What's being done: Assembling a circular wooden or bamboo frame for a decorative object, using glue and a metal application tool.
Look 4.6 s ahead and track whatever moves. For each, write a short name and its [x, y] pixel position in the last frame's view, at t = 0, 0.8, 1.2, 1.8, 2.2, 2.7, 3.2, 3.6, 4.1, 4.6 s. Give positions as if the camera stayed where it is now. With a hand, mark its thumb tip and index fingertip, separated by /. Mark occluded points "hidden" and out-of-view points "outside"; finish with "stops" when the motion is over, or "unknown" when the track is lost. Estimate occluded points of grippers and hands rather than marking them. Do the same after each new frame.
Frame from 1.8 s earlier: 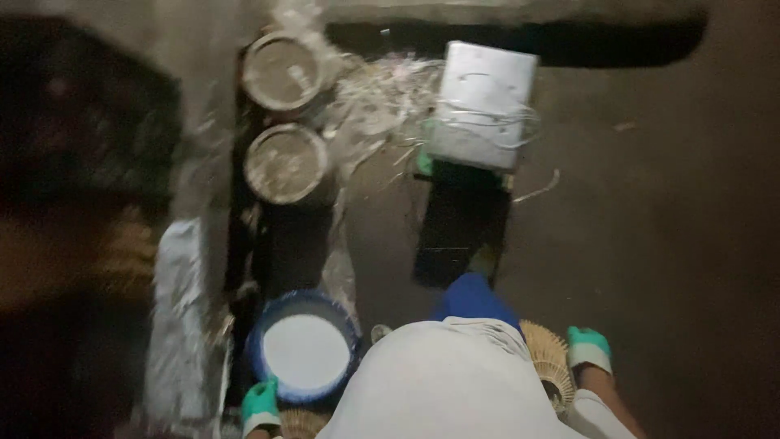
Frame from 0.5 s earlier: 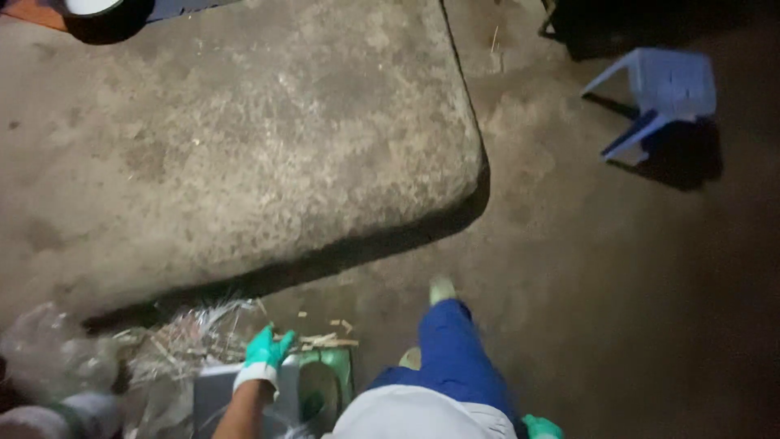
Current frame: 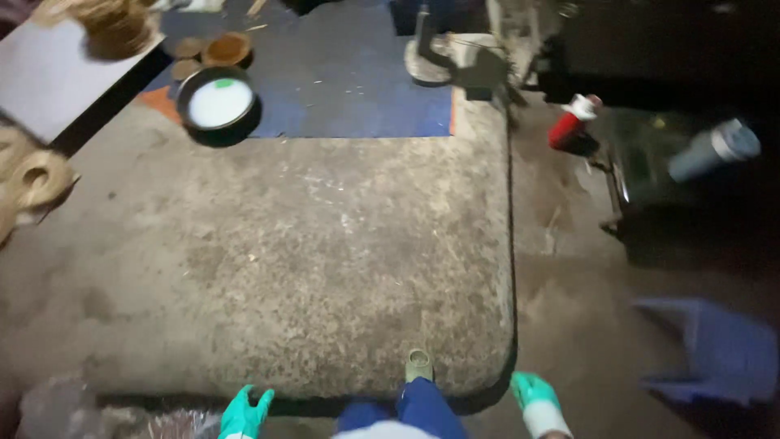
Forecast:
left hand: [271, 395]/[251, 388] [202, 155]/[193, 166] [240, 75]/[232, 91] outside outside outside outside outside outside outside
right hand: [517, 382]/[514, 385] [437, 182]/[434, 191] [420, 75]/[420, 81] outside outside outside outside outside outside outside

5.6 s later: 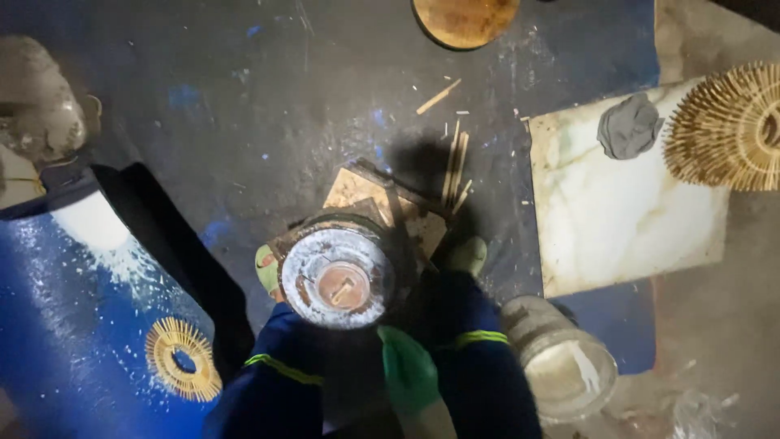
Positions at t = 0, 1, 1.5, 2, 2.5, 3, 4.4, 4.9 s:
round spoked bamboo frame: [183, 360] [183, 360] [187, 368] [195, 351] [167, 381] hidden [344, 235] [329, 250]
long dark metal tool: [399, 222] [399, 222] hidden hidden hidden [423, 252] [458, 330] [460, 332]
left hand: [430, 416]/[428, 400] outside [179, 432]/[162, 436] [193, 392]/[175, 396] [179, 408]/[157, 405] unknown
right hand: [416, 279]/[418, 257] outside [414, 289]/[419, 286] [428, 242]/[424, 233] [426, 248]/[425, 237] [422, 254]/[410, 256] [423, 363]/[425, 353] [436, 377]/[432, 359]

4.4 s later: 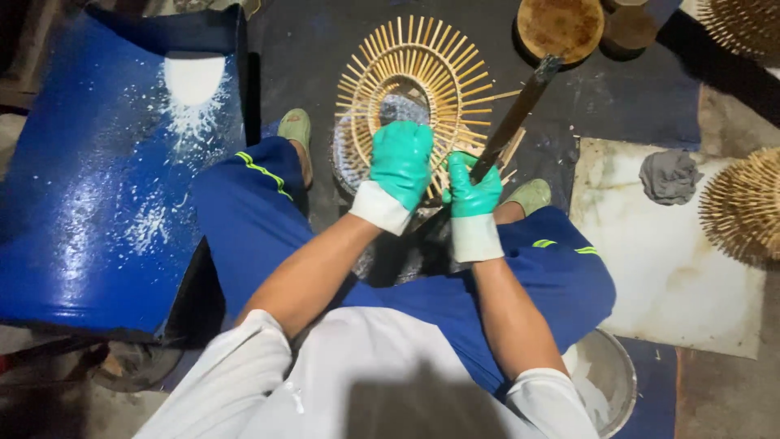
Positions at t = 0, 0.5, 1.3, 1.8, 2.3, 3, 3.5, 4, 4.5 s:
round spoked bamboo frame: [408, 104] [414, 115] [393, 132] [400, 136] [395, 140] [387, 143] [387, 147] [382, 138] [379, 135]
long dark metal tool: [497, 146] [496, 145] [496, 144] [483, 144] [487, 154] [459, 134] [485, 137] [449, 119] [449, 119]
left hand: [427, 152]/[421, 142] [416, 138]/[422, 121] [413, 158]/[413, 149] [430, 152]/[415, 164] [423, 183]/[409, 174] [343, 154]/[333, 142] [330, 165]/[316, 151] [388, 129]/[381, 115] [388, 127]/[385, 120]
right hand: [453, 160]/[457, 158] [465, 163]/[465, 156] [463, 163]/[462, 163] [456, 169]/[455, 166] [455, 166]/[460, 170] [436, 145]/[443, 151] [471, 148]/[472, 154] [458, 136]/[462, 142] [397, 120]/[410, 134]

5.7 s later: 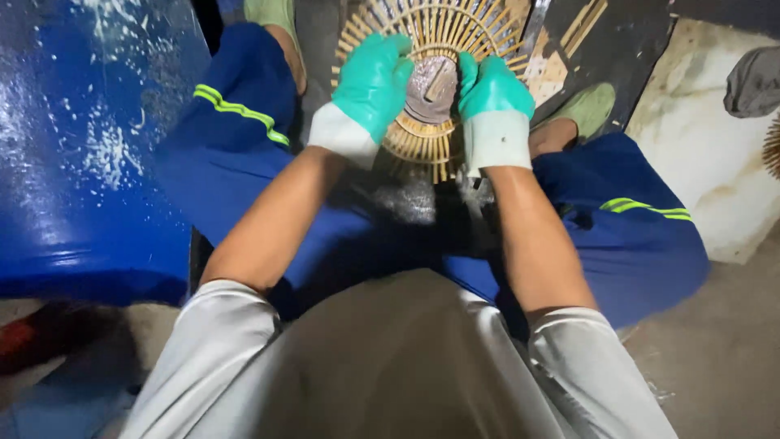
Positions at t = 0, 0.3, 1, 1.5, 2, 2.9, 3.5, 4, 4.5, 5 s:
round spoked bamboo frame: [431, 83] [423, 74] [429, 77] [429, 88] [432, 87] outside [361, 20] [480, 25] [472, 57] [500, 88]
long dark metal tool: [531, 37] [531, 37] [531, 37] [531, 37] [531, 37] [515, 67] [545, 115] [513, 272] [550, 303] [540, 290]
left hand: [404, 72]/[404, 52] [434, 54]/[418, 44] [436, 52]/[426, 40] [352, 84]/[331, 48] [359, 87]/[338, 45] [297, 55]/outside [258, 98]/[243, 51] [374, 86]/[346, 25] [368, 108]/[348, 53] [385, 135]/[370, 71]
right hand: [466, 62]/[485, 81] [443, 61]/[464, 66] [466, 53]/[482, 64] [459, 101]/[480, 116] [496, 92]/[492, 116] [507, 104]/[517, 100] [573, 79]/[550, 88] [539, 293]/[528, 230] [543, 314]/[519, 267] [535, 306]/[512, 263]

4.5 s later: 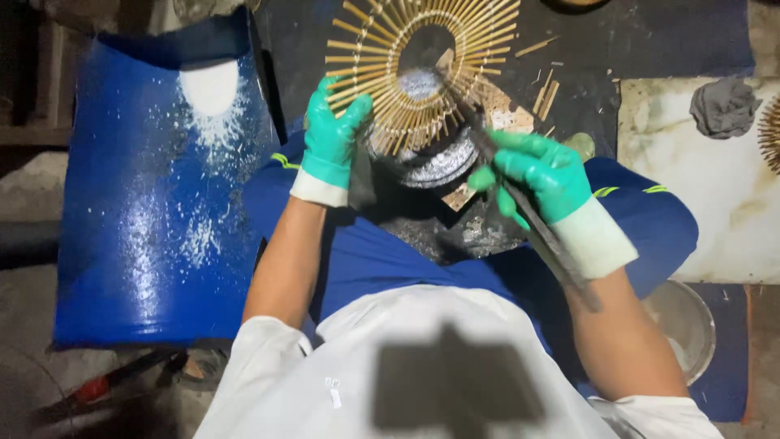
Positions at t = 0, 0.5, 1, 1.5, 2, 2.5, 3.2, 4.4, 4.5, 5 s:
round spoked bamboo frame: [423, 59] [438, 61] [409, 48] [428, 48] [410, 57] [402, 45] [411, 48] [402, 54] [399, 56] [388, 47]
long dark metal tool: [514, 189] [509, 189] [505, 195] [502, 183] [497, 193] [489, 173] [496, 175] [488, 187] [486, 176] [483, 165]
left hand: [368, 98]/[354, 72] [376, 102]/[364, 70] [361, 97]/[348, 78] [367, 103]/[355, 75] [359, 101]/[346, 80] [363, 105]/[346, 79] [364, 109]/[348, 80] [347, 96]/[334, 80] stops
right hand: [493, 168]/[473, 150] [493, 176]/[473, 159] [491, 152]/[473, 127] [484, 169]/[462, 148] [486, 165]/[468, 143] [480, 152]/[457, 129] [484, 161]/[462, 139] [476, 159]/[456, 135] [472, 169]/[451, 148] [473, 150]/[450, 126]

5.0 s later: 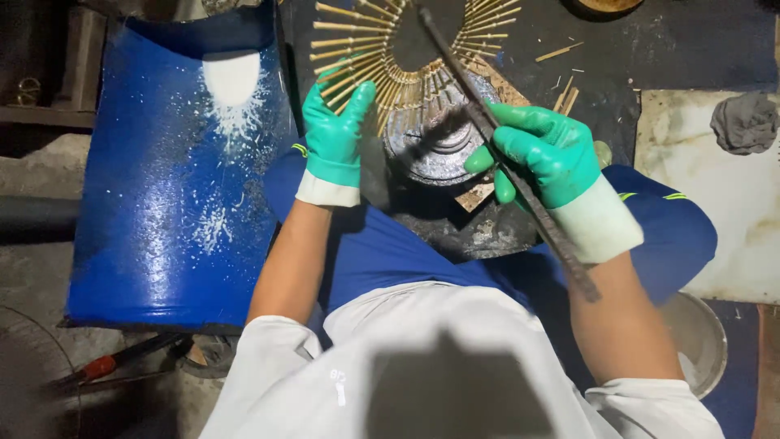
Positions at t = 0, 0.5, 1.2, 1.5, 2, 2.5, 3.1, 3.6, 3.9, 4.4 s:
round spoked bamboo frame: [417, 37] [435, 44] [436, 47] [420, 37] [431, 53] [421, 42] [409, 50] [443, 127] [441, 125] [443, 112]
long dark metal tool: [507, 156] [521, 181] [511, 182] [505, 164] [520, 184] [512, 156] [587, 138] [526, 135] [524, 111] [515, 97]
left hand: [373, 89]/[359, 66] [370, 93]/[354, 65] [371, 91]/[357, 69] [376, 90]/[358, 63] [372, 91]/[356, 69] [374, 91]/[360, 71] [376, 93]/[365, 70] [410, 186]/[414, 147] [396, 147]/[369, 120] [402, 134]/[377, 105]
right hand: [500, 138]/[477, 115] [502, 161]/[478, 140] [501, 149]/[480, 131] [496, 144]/[473, 122] [500, 158]/[479, 137] [504, 136]/[485, 115] [566, 121]/[550, 98] [502, 136]/[507, 142] [497, 122]/[503, 127] [486, 107]/[494, 111]

